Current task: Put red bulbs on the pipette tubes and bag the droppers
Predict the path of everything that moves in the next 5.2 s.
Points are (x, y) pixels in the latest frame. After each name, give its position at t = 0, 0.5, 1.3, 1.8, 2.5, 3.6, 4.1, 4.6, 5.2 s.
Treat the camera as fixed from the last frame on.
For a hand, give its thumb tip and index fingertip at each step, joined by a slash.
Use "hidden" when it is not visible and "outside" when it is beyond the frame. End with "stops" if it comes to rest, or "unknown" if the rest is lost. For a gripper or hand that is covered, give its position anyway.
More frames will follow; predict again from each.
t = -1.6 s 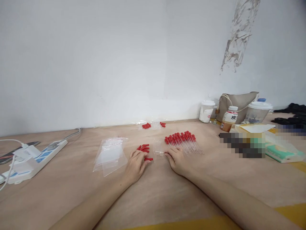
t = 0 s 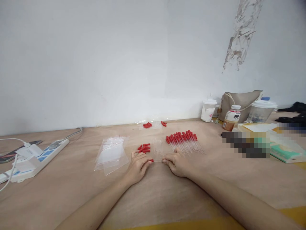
red rubber bulb: (151, 160) (153, 164) (152, 164) (168, 140) (167, 141) (167, 141) hidden hidden hidden
clear pipette tube: (160, 160) (161, 162) (160, 164) (174, 146) (172, 149) hidden hidden hidden hidden
red rubber bulb: hidden hidden hidden hidden (143, 153) (148, 154) (152, 158) (155, 165) (153, 166)
clear pipette tube: hidden hidden hidden hidden hidden (164, 147) (161, 159) (163, 163) (162, 165)
left hand: (151, 161)/(153, 163) (154, 163)/(155, 168) (154, 165)/(155, 166) (145, 157)/(146, 149) (145, 158)/(146, 152) (148, 156)/(150, 153) (153, 160)/(156, 158) (156, 165)/(157, 166) (157, 167)/(157, 168)
right hand: (164, 160)/(163, 164) (167, 160)/(164, 162) (162, 163)/(164, 170) (174, 146)/(175, 152) (171, 144)/(174, 148) (168, 150)/(167, 151) (167, 161)/(165, 162) (167, 160)/(165, 164) (165, 163)/(165, 167)

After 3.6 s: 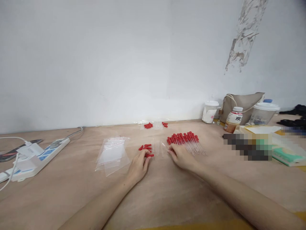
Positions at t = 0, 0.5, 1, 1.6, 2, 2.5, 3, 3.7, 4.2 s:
red rubber bulb: (150, 155) (154, 159) (157, 166) (155, 167) (154, 163) (170, 141) (169, 141) hidden hidden
clear pipette tube: (165, 148) (163, 160) (164, 164) (164, 166) (162, 164) (175, 147) (173, 149) hidden hidden
red rubber bulb: hidden hidden hidden hidden hidden hidden (146, 154) (147, 153) (152, 159)
clear pipette tube: hidden hidden hidden hidden hidden hidden hidden (163, 147) (170, 150)
left hand: (150, 157)/(151, 154) (155, 161)/(157, 159) (158, 166)/(159, 167) (159, 168)/(158, 169) (158, 166)/(157, 165) (147, 157)/(148, 149) (147, 157)/(149, 153) (146, 155)/(150, 151) (155, 161)/(154, 159)
right hand: (170, 151)/(169, 152) (169, 162)/(166, 163) (169, 162)/(166, 165) (167, 164)/(167, 169) (165, 163)/(165, 167) (178, 143)/(181, 150) (173, 144)/(178, 148) (167, 147)/(167, 150) (173, 153)/(171, 154)

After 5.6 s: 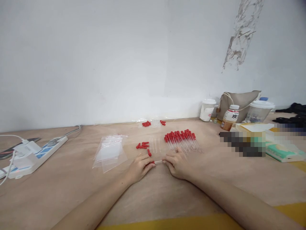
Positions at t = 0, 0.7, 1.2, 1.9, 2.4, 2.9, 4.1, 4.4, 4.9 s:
red rubber bulb: (153, 163) (151, 160) (164, 138) (158, 139) stops
clear pipette tube: (160, 162) (159, 161) (167, 144) (160, 147) stops
red rubber bulb: (149, 153) (149, 153) (149, 153) (146, 155) (145, 153) (149, 153) (154, 162) stops
clear pipette tube: hidden hidden hidden (163, 143) (164, 140) (163, 152) (161, 161) (160, 163) (159, 163)
left hand: (154, 164)/(155, 164) (153, 162)/(154, 159) (148, 156)/(153, 153) (148, 156)/(147, 154) (146, 154)/(149, 154) (150, 154)/(152, 153) (156, 164)/(155, 165) stops
right hand: (165, 161)/(163, 163) (164, 161)/(165, 163) (167, 144)/(169, 149) (165, 142)/(166, 144) (167, 142)/(168, 143) (168, 154)/(164, 155) (166, 161)/(164, 163) (164, 162)/(165, 166) (162, 162)/(163, 169)

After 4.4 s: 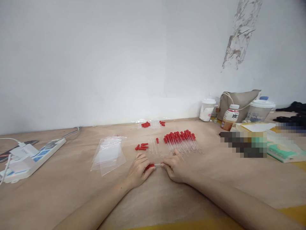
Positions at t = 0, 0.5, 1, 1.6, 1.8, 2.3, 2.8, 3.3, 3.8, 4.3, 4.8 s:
red rubber bulb: (151, 165) (151, 166) (161, 149) (164, 141) (163, 139) (162, 139) (160, 139) stops
clear pipette tube: (159, 165) (158, 166) (167, 155) (167, 147) (165, 146) hidden hidden hidden hidden hidden hidden
red rubber bulb: hidden hidden hidden hidden hidden hidden (142, 149) (146, 150) (149, 156) (150, 160) (149, 162)
clear pipette tube: hidden hidden hidden hidden hidden hidden (155, 144) (166, 143) (159, 154) (159, 159) (158, 160)
left hand: (155, 167)/(154, 168) (156, 167)/(154, 168) (150, 161)/(151, 154) (149, 162)/(151, 162) (149, 162)/(151, 162) (150, 161)/(151, 162) (141, 150)/(142, 148) (144, 150)/(146, 151) (149, 158)/(153, 156) (151, 160)/(152, 162) (153, 162)/(152, 164)
right hand: (163, 164)/(164, 168) (161, 164)/(163, 171) (171, 155)/(173, 159) (163, 141)/(168, 148) (163, 142)/(167, 149) (156, 145)/(158, 145) (157, 142)/(159, 145) (172, 146)/(167, 144) (165, 156)/(162, 158) (163, 159)/(161, 162) (162, 159)/(160, 161)

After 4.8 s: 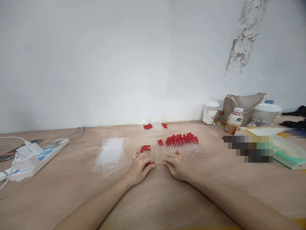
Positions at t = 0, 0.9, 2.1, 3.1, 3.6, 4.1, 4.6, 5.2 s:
red rubber bulb: hidden hidden (140, 150) (150, 163) (153, 162) (156, 165) (154, 169) (154, 163)
clear pipette tube: hidden hidden (157, 148) (171, 149) (164, 162) (164, 165) (164, 168) (162, 164)
left hand: (155, 164)/(154, 167) (151, 163)/(151, 156) (144, 155)/(142, 155) (150, 165)/(151, 164) (156, 165)/(156, 162) (157, 165)/(159, 169) (159, 170)/(158, 171) (157, 164)/(158, 165)
right hand: (165, 162)/(163, 164) (168, 162)/(168, 165) (158, 145)/(162, 148) (178, 155)/(174, 154) (171, 163)/(167, 163) (169, 164)/(164, 166) (170, 167)/(169, 172) (166, 166)/(166, 170)

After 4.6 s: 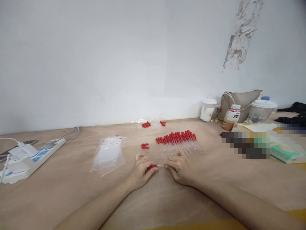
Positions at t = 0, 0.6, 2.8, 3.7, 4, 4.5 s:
red rubber bulb: (145, 148) (145, 148) (144, 146) (152, 156) (153, 157) (155, 165)
clear pipette tube: hidden hidden (149, 149) (162, 157) (161, 159) (163, 163)
left hand: (157, 168)/(157, 169) (155, 163)/(156, 163) (144, 147)/(144, 147) (153, 158)/(156, 159) (154, 159)/(156, 159) (156, 165)/(159, 169)
right hand: (168, 165)/(168, 169) (164, 164)/(165, 168) (150, 143)/(153, 141) (169, 159)/(166, 161) (168, 161)/(166, 163) (170, 161)/(165, 164)

